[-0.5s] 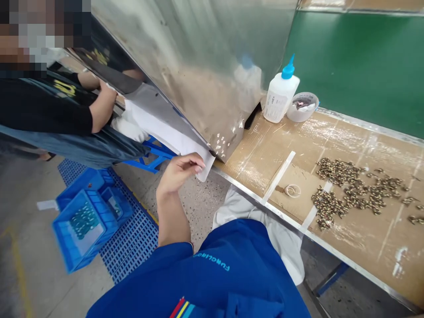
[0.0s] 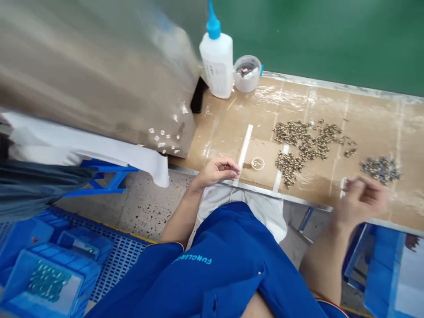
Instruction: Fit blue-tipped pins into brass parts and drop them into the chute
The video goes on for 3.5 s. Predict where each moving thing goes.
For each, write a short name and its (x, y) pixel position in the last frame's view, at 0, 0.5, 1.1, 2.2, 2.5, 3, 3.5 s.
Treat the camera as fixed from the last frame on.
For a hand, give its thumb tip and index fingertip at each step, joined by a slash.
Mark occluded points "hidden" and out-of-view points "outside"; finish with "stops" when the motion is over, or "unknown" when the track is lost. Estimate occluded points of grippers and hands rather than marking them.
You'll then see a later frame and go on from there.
small brass part: (238, 172) (248, 172) (248, 171) (252, 175) stops
thin wooden toothpick: (258, 163) (258, 163) (257, 163) (260, 173) (259, 174) (259, 174) (265, 170)
left hand: (241, 175)/(238, 173) (251, 177)/(248, 174) (252, 172)/(249, 174) (251, 175)/(250, 179) stops
right hand: (357, 177)/(356, 182) (266, 170)/(265, 163) (260, 158)/(257, 162) (268, 170)/(264, 171) (265, 171)/(262, 172) (264, 172)/(261, 174) (272, 168)/(268, 171)

